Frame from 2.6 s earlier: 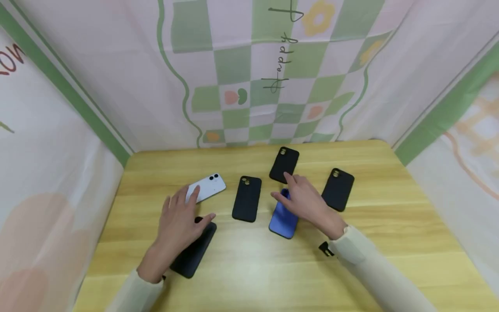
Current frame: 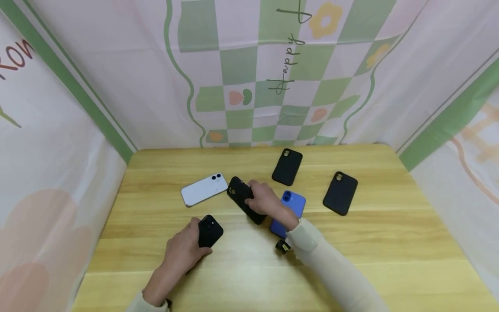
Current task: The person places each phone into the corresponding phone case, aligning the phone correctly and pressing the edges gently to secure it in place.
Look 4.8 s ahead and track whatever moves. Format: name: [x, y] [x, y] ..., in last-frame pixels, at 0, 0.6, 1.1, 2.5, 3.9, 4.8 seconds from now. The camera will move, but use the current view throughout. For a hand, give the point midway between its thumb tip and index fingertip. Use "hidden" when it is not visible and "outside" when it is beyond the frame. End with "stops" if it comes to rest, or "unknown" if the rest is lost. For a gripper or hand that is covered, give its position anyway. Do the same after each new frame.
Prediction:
black phone: [204, 236] [200, 242] [199, 231] [232, 224] [238, 222] [237, 221]
black phone case: [246, 200] [252, 188] [258, 184] [248, 196] [235, 211] [236, 216]
left hand: [215, 237] [214, 229] [213, 218] [238, 202] [237, 195] [241, 200]
right hand: [256, 195] [260, 186] [266, 181] [256, 189] [243, 201] [252, 188]

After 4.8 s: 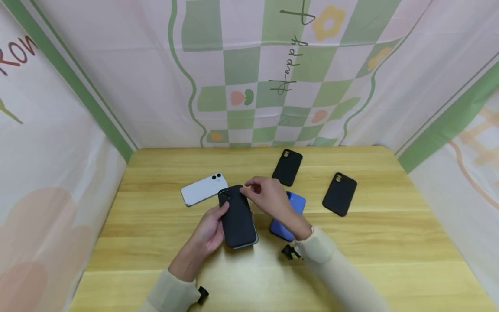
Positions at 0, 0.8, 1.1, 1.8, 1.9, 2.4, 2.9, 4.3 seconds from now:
black phone: [239, 220] [245, 226] [246, 227] [245, 227] [245, 227] [245, 228] [246, 228] [241, 221]
black phone case: [237, 216] [245, 225] [246, 227] [245, 226] [245, 226] [245, 227] [246, 227] [241, 220]
left hand: [242, 200] [251, 207] [254, 210] [253, 210] [253, 210] [254, 210] [255, 209] [246, 203]
right hand: [252, 188] [250, 196] [250, 196] [254, 200] [255, 200] [257, 201] [259, 201] [258, 205]

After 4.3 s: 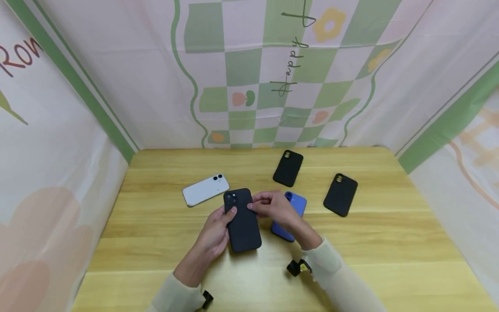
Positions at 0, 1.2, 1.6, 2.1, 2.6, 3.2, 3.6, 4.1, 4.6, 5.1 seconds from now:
black phone: [242, 221] [242, 215] [242, 214] [239, 210] [236, 207] [238, 207] [240, 207] [239, 207] [244, 206] [249, 206]
black phone case: [242, 220] [242, 215] [242, 214] [239, 210] [236, 207] [238, 207] [240, 207] [239, 207] [244, 206] [249, 206]
left hand: [248, 203] [246, 198] [246, 197] [243, 194] stops
right hand: [259, 205] [260, 220] [261, 219] [260, 225] [258, 226] [262, 224] [263, 223] [264, 224] [274, 215] [280, 208]

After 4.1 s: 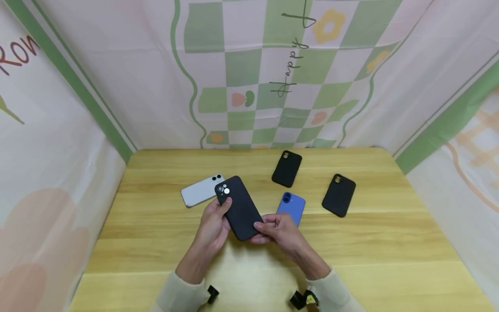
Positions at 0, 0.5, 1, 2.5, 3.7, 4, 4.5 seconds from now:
black phone: [239, 208] [243, 207] [248, 207] [242, 198] stops
black phone case: [239, 208] [243, 207] [248, 207] [242, 198] stops
right hand: [263, 225] [273, 216] [279, 209] [268, 213] [269, 214] [268, 214] [264, 216]

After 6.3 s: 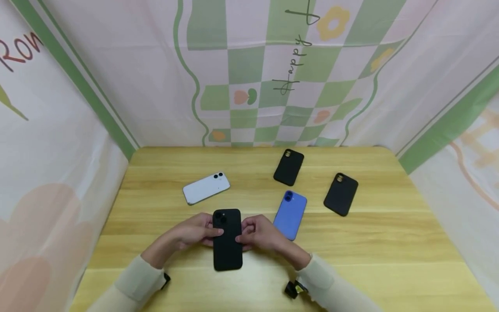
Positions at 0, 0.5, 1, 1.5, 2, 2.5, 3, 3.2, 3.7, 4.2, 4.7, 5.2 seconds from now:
left hand: [235, 230] [233, 229] [228, 230] [229, 227] [228, 226] [228, 223] [216, 196] [213, 190] [208, 187] [212, 188] stops
right hand: [247, 239] [245, 238] [245, 238] [246, 236] [247, 237] [249, 235] [272, 195] [285, 179] [304, 172] [300, 171] [295, 169] [293, 167]

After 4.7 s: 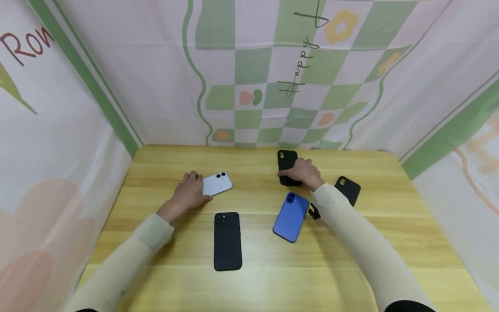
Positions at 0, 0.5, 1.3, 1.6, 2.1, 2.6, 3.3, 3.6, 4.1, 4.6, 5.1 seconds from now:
white phone: [213, 185] [214, 185] [214, 184] [213, 185] [210, 183] [204, 179] [222, 187] [232, 190] [245, 196] [248, 212] [254, 218]
black phone case: [289, 168] [283, 167] [282, 166] [283, 165] [294, 163] [295, 165] [291, 167] [284, 169] [271, 174] [256, 183] [250, 188]
left hand: [216, 188] [217, 189] [220, 187] [221, 185] [219, 180] [213, 174] [228, 178] [236, 181] [248, 183] [250, 177] [254, 180]
right hand: [298, 171] [296, 169] [295, 166] [295, 166] [303, 164] [303, 165] [299, 165] [292, 166] [278, 170] [263, 179] [258, 184]

